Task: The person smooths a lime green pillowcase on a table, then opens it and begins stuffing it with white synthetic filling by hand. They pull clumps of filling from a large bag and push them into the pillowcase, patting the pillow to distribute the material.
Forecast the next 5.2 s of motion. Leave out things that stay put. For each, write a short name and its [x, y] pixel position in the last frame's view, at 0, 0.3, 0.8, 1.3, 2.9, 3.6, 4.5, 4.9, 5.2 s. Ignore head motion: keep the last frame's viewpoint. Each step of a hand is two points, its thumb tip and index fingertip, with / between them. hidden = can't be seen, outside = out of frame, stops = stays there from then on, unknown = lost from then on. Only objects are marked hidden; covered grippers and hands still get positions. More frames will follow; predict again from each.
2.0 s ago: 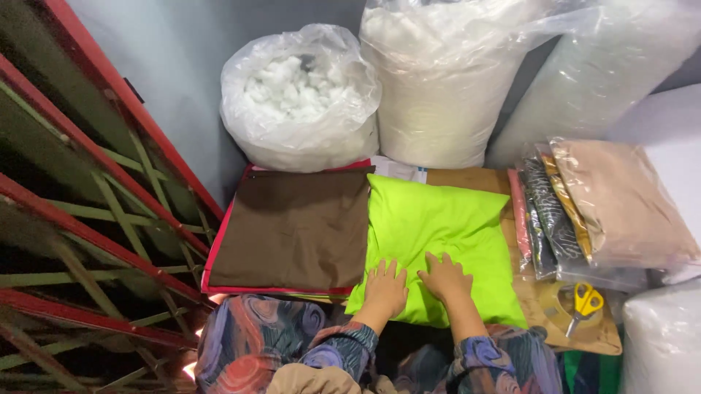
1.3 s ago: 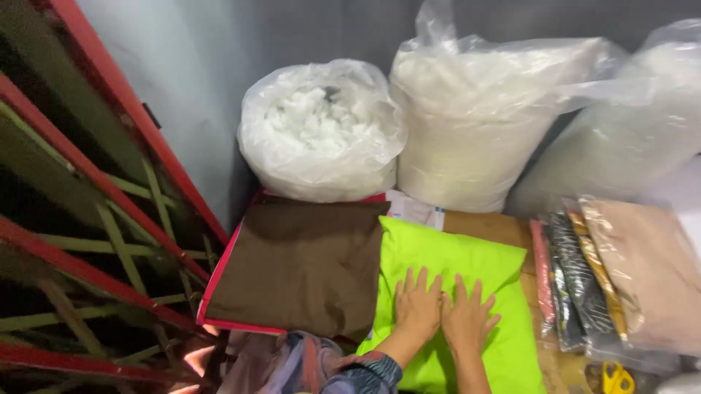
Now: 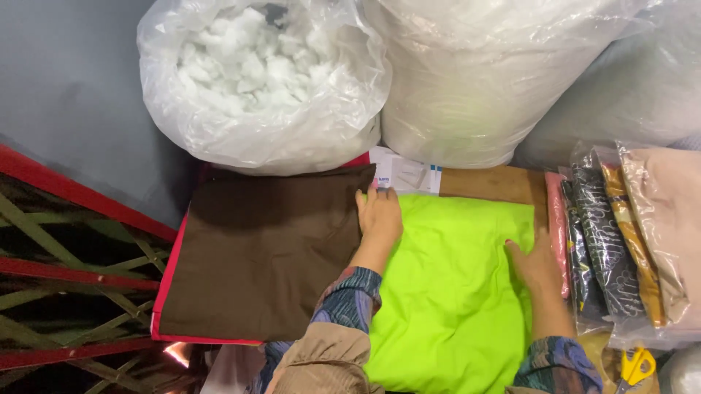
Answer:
lime green pillowcase: [451, 293] [463, 293] [476, 279] [481, 291] [501, 321] [464, 265] [473, 277] [490, 286] [515, 319]
left hand: [391, 216]/[389, 192] [448, 219]/[440, 207] [399, 285]/[397, 246] [419, 285]/[424, 251] [433, 259]/[428, 256] [494, 313]/[484, 289] [424, 232]/[407, 212] [434, 241]/[423, 210] [471, 289]/[495, 296]
right hand: [504, 245]/[541, 231] [522, 240]/[522, 239] [564, 289]/[600, 266] [503, 297]/[490, 258] [633, 286]/[636, 260] [471, 277]/[482, 262] [449, 305]/[455, 270] [465, 295]/[472, 268] [517, 263]/[549, 238]

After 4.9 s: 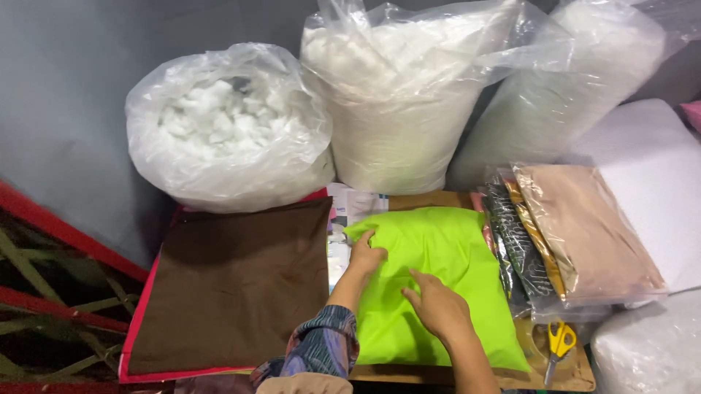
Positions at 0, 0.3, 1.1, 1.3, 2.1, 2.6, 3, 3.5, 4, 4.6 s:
lime green pillowcase: [434, 287] [445, 299] [440, 318] [440, 323] [436, 328] [434, 327] stops
left hand: [383, 253]/[373, 229] [410, 283]/[430, 285] [406, 252]/[409, 255] [414, 268]/[421, 262] [425, 278]/[424, 273] [422, 277]/[419, 273] [423, 282]/[417, 282] [414, 277]/[414, 282] stops
right hand: [407, 288]/[412, 268] [435, 250]/[460, 232] [419, 276]/[422, 276] [430, 273]/[435, 259] [432, 275]/[434, 274] [431, 275]/[435, 271] [435, 273]/[443, 260] [424, 281]/[418, 271] [422, 283]/[418, 279] [419, 281]/[417, 279]

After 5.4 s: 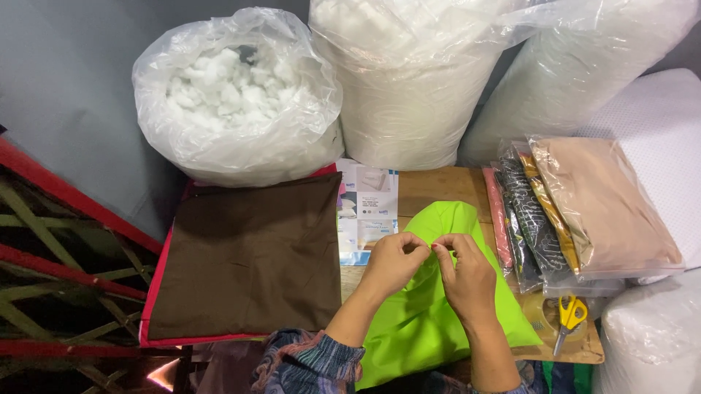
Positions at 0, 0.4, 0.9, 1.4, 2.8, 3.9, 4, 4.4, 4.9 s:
lime green pillowcase: [441, 298] [441, 300] [445, 292] [461, 256] [422, 267] [477, 207] [473, 221] [477, 239] [417, 264]
left hand: [424, 252]/[428, 252] [433, 265]/[434, 266] [382, 218]/[385, 223] [309, 186]/[315, 183] [365, 227]/[359, 227] [412, 270]/[405, 213] [425, 288]/[410, 211] [363, 250]/[384, 230] [359, 237]/[358, 226]
right hand: [435, 244]/[437, 247] [462, 236]/[465, 239] [542, 230]/[540, 231] [683, 244]/[672, 247] [466, 246]/[491, 215] [550, 231]/[527, 219] [539, 234]/[518, 232] [550, 234]/[547, 214] [479, 263]/[504, 224]

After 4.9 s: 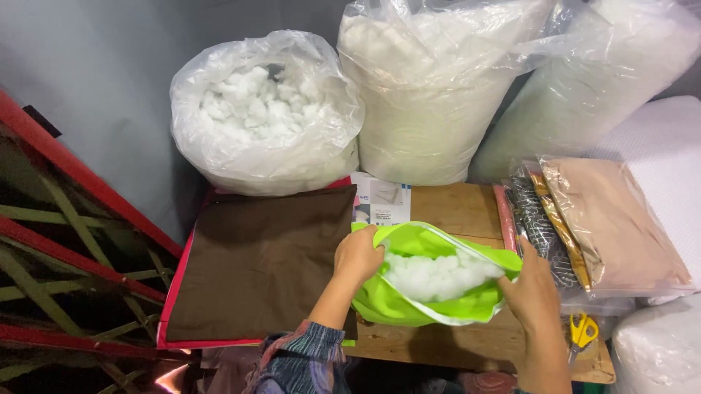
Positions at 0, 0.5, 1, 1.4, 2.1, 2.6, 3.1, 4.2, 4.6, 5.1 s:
lime green pillowcase: [434, 275] [431, 275] [430, 286] [424, 282] [416, 281] stops
left hand: [378, 246]/[376, 235] [376, 252]/[371, 234] [377, 262]/[379, 246] [413, 275]/[416, 269] [389, 293]/[392, 266] [403, 292]/[402, 265] [406, 293]/[402, 269] [409, 295]/[407, 272] [407, 316]/[417, 275] [392, 300]/[412, 274]
right hand: [495, 276]/[519, 239] [516, 267]/[510, 253] [423, 293]/[420, 284] [413, 270]/[417, 273] [431, 310]/[429, 275] [449, 286]/[443, 271] [418, 296]/[419, 268] [421, 299]/[424, 266] [423, 317]/[422, 273] [427, 315]/[417, 271]

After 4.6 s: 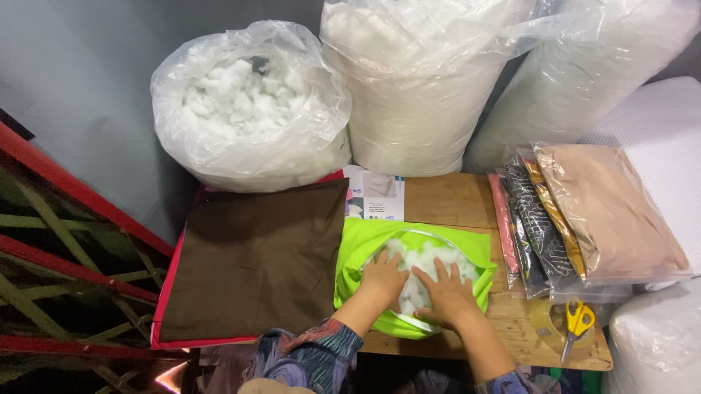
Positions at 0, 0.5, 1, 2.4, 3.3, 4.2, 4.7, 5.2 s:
handful of white filling: hidden hidden hidden hidden [247, 89] [295, 68] [286, 59] [265, 54]
left hand: [399, 312]/[409, 270] [385, 296]/[405, 269] [414, 285]/[409, 252] [312, 166]/[305, 154] [240, 101]/[238, 91] [267, 85]/[267, 53] [298, 103]/[254, 56] [249, 81]/[254, 50]
right hand: [415, 312]/[414, 268] [420, 310]/[410, 266] [421, 274]/[431, 246] [322, 180]/[313, 150] [261, 96]/[252, 86] [293, 88]/[300, 76] [281, 67]/[285, 53] [244, 75]/[255, 42]

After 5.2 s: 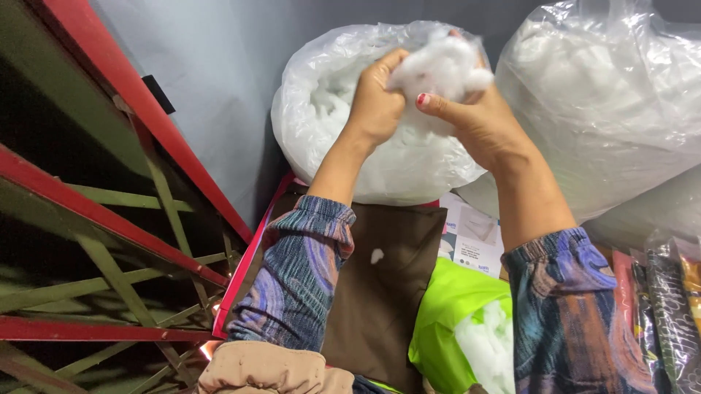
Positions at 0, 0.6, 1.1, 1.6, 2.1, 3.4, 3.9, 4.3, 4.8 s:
handful of white filling: [440, 74] [495, 80] [560, 78] [539, 157] [564, 331] [567, 348] [527, 311] [490, 282] [540, 348]
left hand: [402, 97]/[425, 65] [344, 106]/[359, 80] [427, 130]/[411, 59] [503, 209]/[454, 144] [571, 349]/[552, 296] [593, 367]/[571, 322] [541, 323]/[530, 285] [492, 295]/[485, 268] [543, 352]/[548, 321]
right hand: [417, 100]/[434, 58] [485, 90]/[501, 82] [534, 90]/[547, 99] [527, 170]/[553, 152] [551, 342]/[556, 319] [596, 358]/[594, 353] [603, 366]/[605, 370] [599, 374]/[598, 374] [574, 359]/[579, 330]

